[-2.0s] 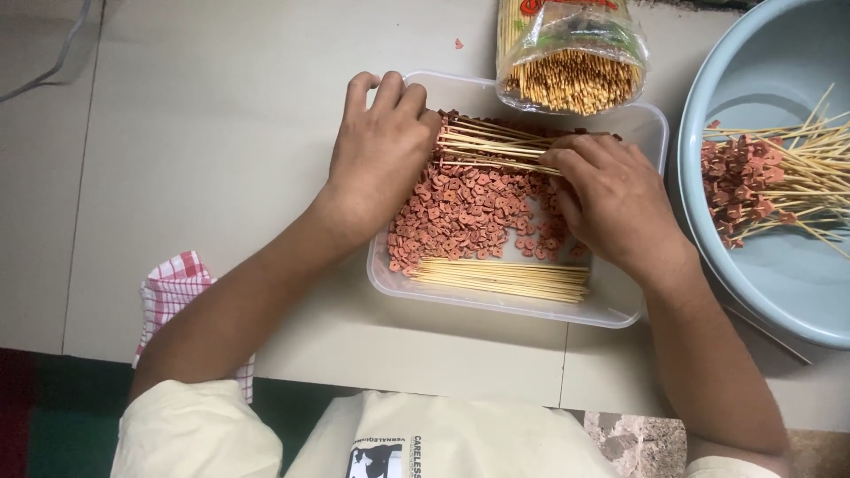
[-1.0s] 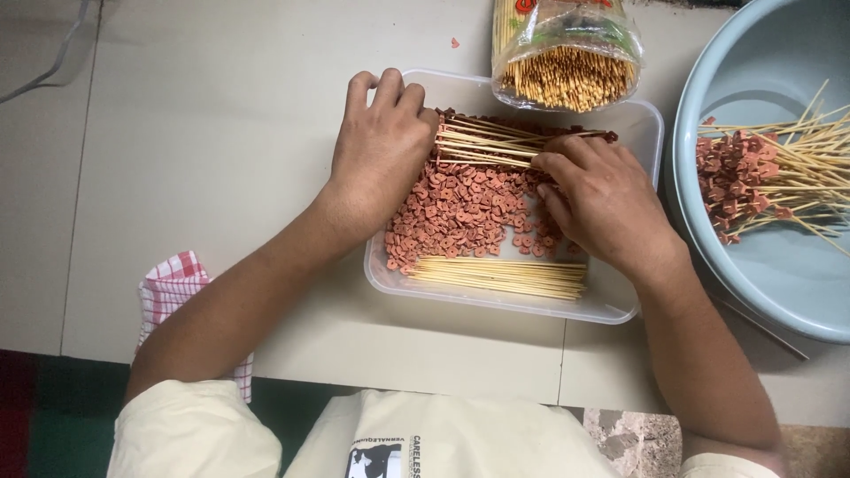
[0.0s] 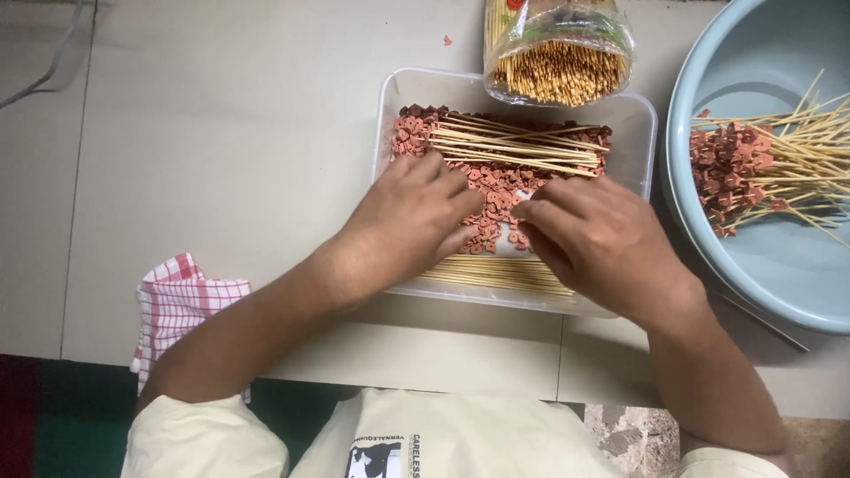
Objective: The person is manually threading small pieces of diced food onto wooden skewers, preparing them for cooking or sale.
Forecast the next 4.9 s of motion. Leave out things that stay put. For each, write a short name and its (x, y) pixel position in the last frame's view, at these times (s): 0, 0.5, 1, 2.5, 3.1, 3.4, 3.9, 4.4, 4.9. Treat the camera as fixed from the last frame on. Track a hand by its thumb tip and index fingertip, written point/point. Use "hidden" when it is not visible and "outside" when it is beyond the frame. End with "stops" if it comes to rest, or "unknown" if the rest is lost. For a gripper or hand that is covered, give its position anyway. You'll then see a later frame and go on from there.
wooden skewer: hidden hidden hidden hidden hidden hidden (508, 223) (589, 215) (610, 229)
left hand: (473, 233)/(475, 203) (469, 258)/(472, 238) (466, 259)/(469, 240) (452, 275)/(458, 247) (449, 262)/(462, 236) (449, 259)/(462, 237) (472, 229)/(469, 206) (470, 209)/(464, 190) (471, 201)/(463, 197)
right hand: (523, 223)/(521, 214) (506, 250)/(499, 245) (505, 256)/(506, 251) (506, 281)/(510, 254) (511, 272)/(511, 247) (509, 272)/(510, 245) (517, 228)/(508, 222) (546, 212)/(546, 199) (538, 219)/(532, 207)

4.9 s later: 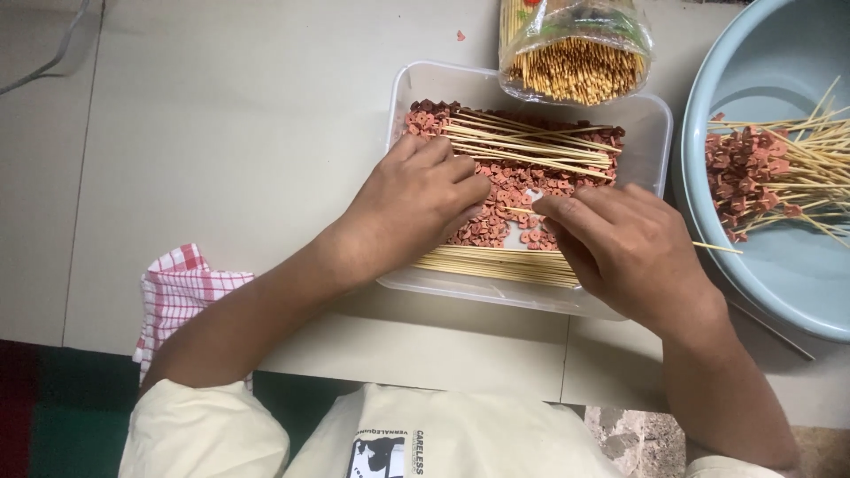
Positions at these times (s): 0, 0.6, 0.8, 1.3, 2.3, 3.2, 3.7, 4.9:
wooden skewer: (624, 230) (626, 231) (626, 231) (630, 229) (643, 229) (635, 232) (638, 231) (525, 157)
small reddish food slice: hidden hidden hidden hidden (523, 201) (531, 216) (525, 208) hidden
left hand: (482, 198)/(473, 194) (442, 223)/(449, 227) (441, 223)/(452, 224) (464, 221)/(467, 214) (522, 220)/(520, 191) (531, 232)/(529, 206) (513, 202)/(511, 194) (434, 119)/(421, 110)
right hand: (550, 218)/(544, 206) (546, 221)/(544, 211) (545, 220)/(545, 215) (551, 215)/(547, 207) (571, 207)/(565, 204) (551, 222)/(545, 207) (561, 214)/(553, 201) (545, 190)/(540, 141)

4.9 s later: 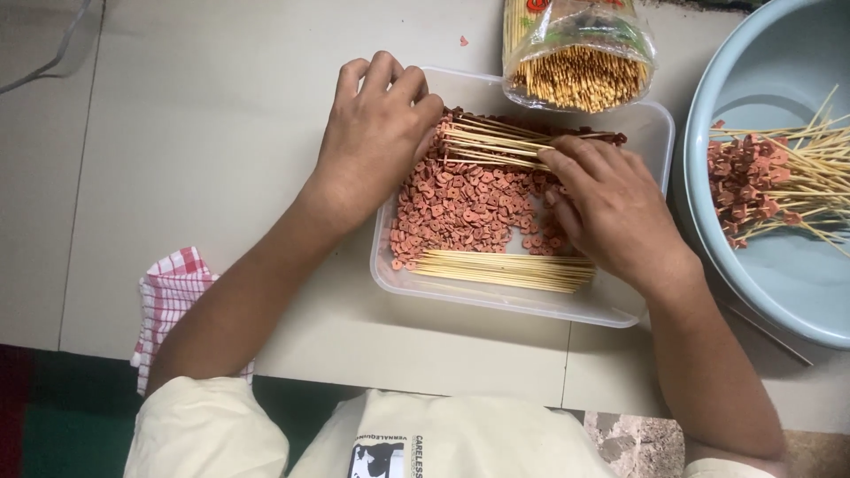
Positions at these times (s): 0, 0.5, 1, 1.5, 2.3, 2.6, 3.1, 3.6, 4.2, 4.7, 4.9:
wooden skewer: hidden hidden hidden hidden hidden hidden hidden hidden (504, 248) (576, 232) (588, 232)
left hand: (437, 124)/(424, 115) (430, 118)/(422, 122) (436, 118)/(423, 126) (481, 189)/(483, 168) (475, 272)/(479, 256) (470, 276)/(477, 255) (472, 264)/(472, 248) (469, 265)/(473, 244) (482, 249)/(483, 229) (471, 212)/(472, 203) (470, 207)/(469, 201)
right hand: (548, 196)/(543, 147) (548, 196)/(538, 148) (549, 197)/(539, 153) (594, 215)/(585, 189) (516, 262)/(516, 257) (518, 271)/(518, 258) (518, 263)/(517, 256) (524, 259)/(517, 257) (524, 254)/(515, 250) (560, 231)/(562, 228) (567, 231)/(567, 226)

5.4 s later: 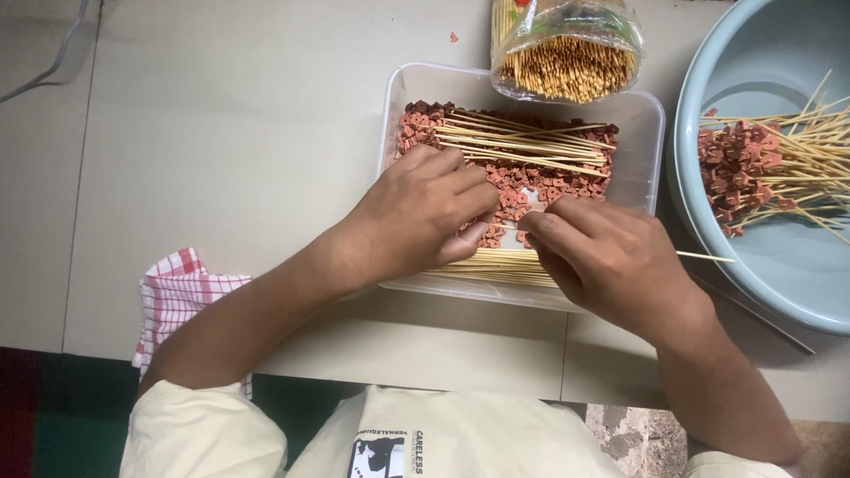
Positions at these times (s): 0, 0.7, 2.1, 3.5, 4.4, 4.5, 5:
wooden skewer: (616, 242) (630, 241) (633, 239) (631, 235) (633, 234) (632, 234) (585, 188)
small reddish food slice: hidden hidden hidden (519, 202) (521, 205) (520, 205) (480, 174)
left hand: (488, 217)/(485, 208) (456, 232)/(477, 218) (464, 224)/(475, 211) (506, 206)/(511, 194) (506, 206)/(509, 201) (502, 202)/(502, 202) (469, 173)/(467, 167)
right hand: (531, 232)/(532, 227) (545, 225)/(545, 225) (546, 221)/(552, 224) (555, 210)/(554, 212) (553, 210)/(551, 212) (551, 212)/(549, 211) (602, 186)/(592, 187)

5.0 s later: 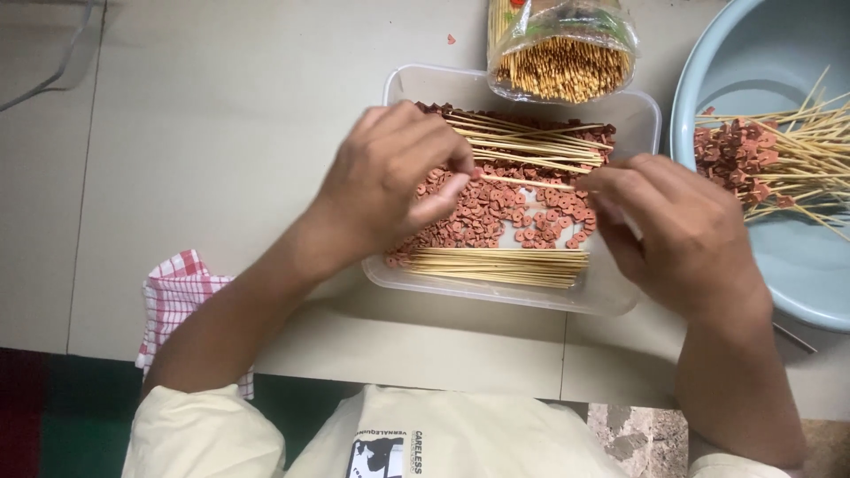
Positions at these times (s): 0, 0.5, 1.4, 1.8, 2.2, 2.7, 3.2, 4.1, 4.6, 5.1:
wooden skewer: (579, 189) (524, 159) (521, 157) (521, 158) (521, 156) hidden hidden hidden hidden hidden
small reddish food slice: (475, 175) (434, 153) hidden hidden hidden hidden hidden hidden hidden hidden
left hand: (465, 175)/(463, 168) (427, 115)/(419, 109) (405, 114)/(411, 117) (405, 119)/(413, 121) (455, 169)/(456, 148) (477, 252)/(478, 235) (471, 256)/(473, 236) (465, 262)/(467, 242) (467, 259)/(470, 241) (486, 222)/(479, 200)
right hand: (597, 187)/(587, 187) (571, 174)/(553, 147) (540, 168)/(535, 134) (542, 171)/(533, 135) (539, 196)/(534, 175) (518, 249)/(513, 247) (501, 270)/(501, 254) (516, 259)/(506, 249) (518, 253)/(507, 248) (519, 225)/(514, 218)

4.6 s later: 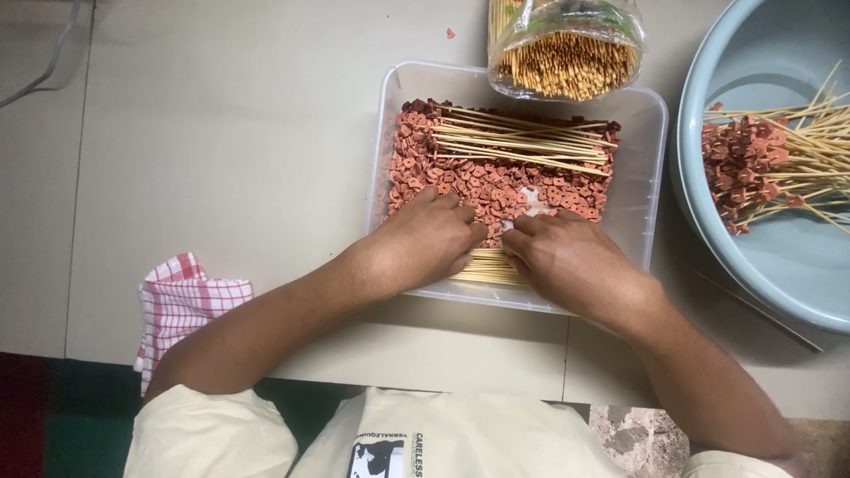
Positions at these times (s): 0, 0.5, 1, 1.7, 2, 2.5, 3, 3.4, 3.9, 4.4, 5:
wooden skewer: hidden (520, 221) (583, 219) (612, 246) (622, 247) (622, 245) (609, 237) (611, 237) (610, 236) (614, 238) (617, 239)
small reddish food slice: hidden hidden hidden hidden hidden hidden (495, 185) (498, 191) (501, 196) (507, 201) (510, 201)
left hand: (469, 259)/(471, 240) (488, 223)/(481, 200) (461, 189)/(453, 181) (480, 220)/(478, 209) (444, 236)/(447, 236) (460, 231)/(463, 218) (479, 189)/(480, 186) (481, 203)/(476, 197) (487, 205)/(485, 200) (497, 206)/(498, 196) (494, 203)/(493, 199)
right hand: (520, 253)/(509, 248) (522, 226)/(517, 219) (551, 213)/(555, 207) (532, 232)/(536, 224) (540, 228)/(545, 228) (543, 226)/(549, 224) (546, 208)/(550, 211) stops

